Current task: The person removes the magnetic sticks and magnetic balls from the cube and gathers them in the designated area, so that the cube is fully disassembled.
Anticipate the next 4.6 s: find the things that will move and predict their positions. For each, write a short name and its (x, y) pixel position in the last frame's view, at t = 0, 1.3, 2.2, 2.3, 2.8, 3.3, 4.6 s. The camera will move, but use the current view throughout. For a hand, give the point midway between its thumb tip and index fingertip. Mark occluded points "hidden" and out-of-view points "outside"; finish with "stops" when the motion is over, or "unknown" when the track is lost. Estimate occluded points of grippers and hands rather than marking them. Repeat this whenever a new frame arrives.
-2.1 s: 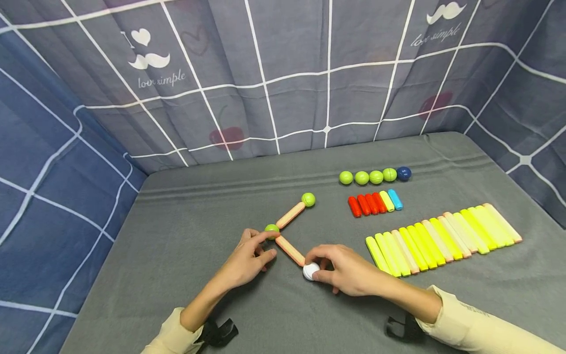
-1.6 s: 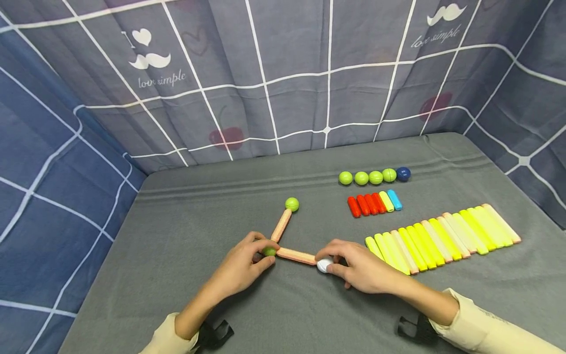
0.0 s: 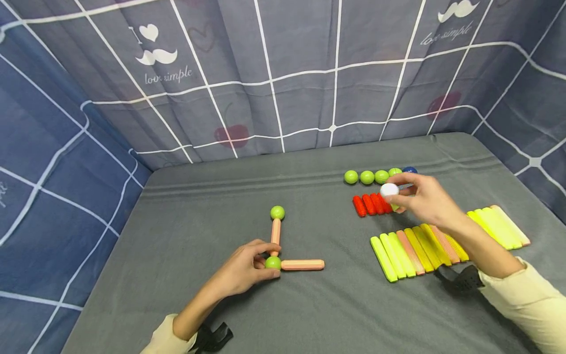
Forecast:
white magnetic ball: (389, 192) (424, 172) stops
peach magnetic stick: (302, 265) (302, 265) (302, 265) (302, 265) (303, 266) (303, 267) (383, 240)
right hand: (386, 193) (427, 164) (323, 267) (318, 269) (313, 268) (309, 273) (378, 240)

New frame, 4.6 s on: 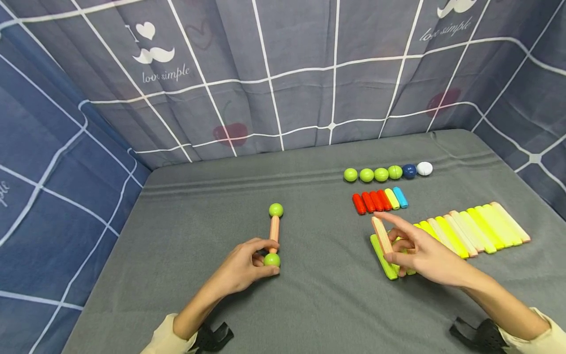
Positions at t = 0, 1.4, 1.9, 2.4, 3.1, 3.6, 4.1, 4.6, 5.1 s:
peach magnetic stick: (383, 238) hidden hidden (518, 219) stops
green magnetic ball: (272, 261) (273, 261) (273, 260) (284, 267) (295, 262) (297, 259) (298, 260) (297, 263) (309, 255)
peach magnetic stick: (274, 234) (274, 233) (274, 234) (277, 239) (277, 241) (276, 242) (277, 243) (276, 245) (282, 246)
green magnetic ball: (276, 210) (276, 210) (276, 210) (272, 216) (260, 223) (256, 227) (256, 227) (258, 227) (258, 242)
left hand: (277, 262) (278, 261) (278, 260) (283, 259) (282, 247) (283, 246) (281, 246) (269, 239) (265, 244)

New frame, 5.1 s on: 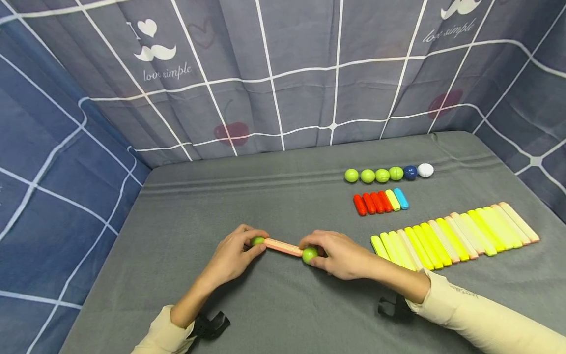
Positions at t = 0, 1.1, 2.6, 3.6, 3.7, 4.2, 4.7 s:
green magnetic ball: (310, 256) (336, 183) (339, 176) stops
peach magnetic stick: (283, 247) (286, 248) (288, 249) (297, 257) (304, 256) (345, 260) (364, 257)
right hand: (303, 260) (333, 181) (320, 195) (299, 259) (304, 259) (339, 258) (358, 259)

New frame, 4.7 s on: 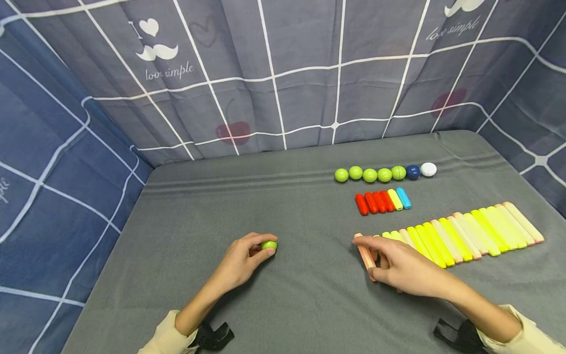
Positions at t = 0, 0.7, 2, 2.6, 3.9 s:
green magnetic ball: (270, 246) (270, 247) (309, 188) (323, 175) (328, 177)
left hand: (273, 249) (274, 249) (309, 187) (322, 173) (326, 174)
right hand: (361, 259) (369, 268) (370, 257) (370, 256) (370, 261)

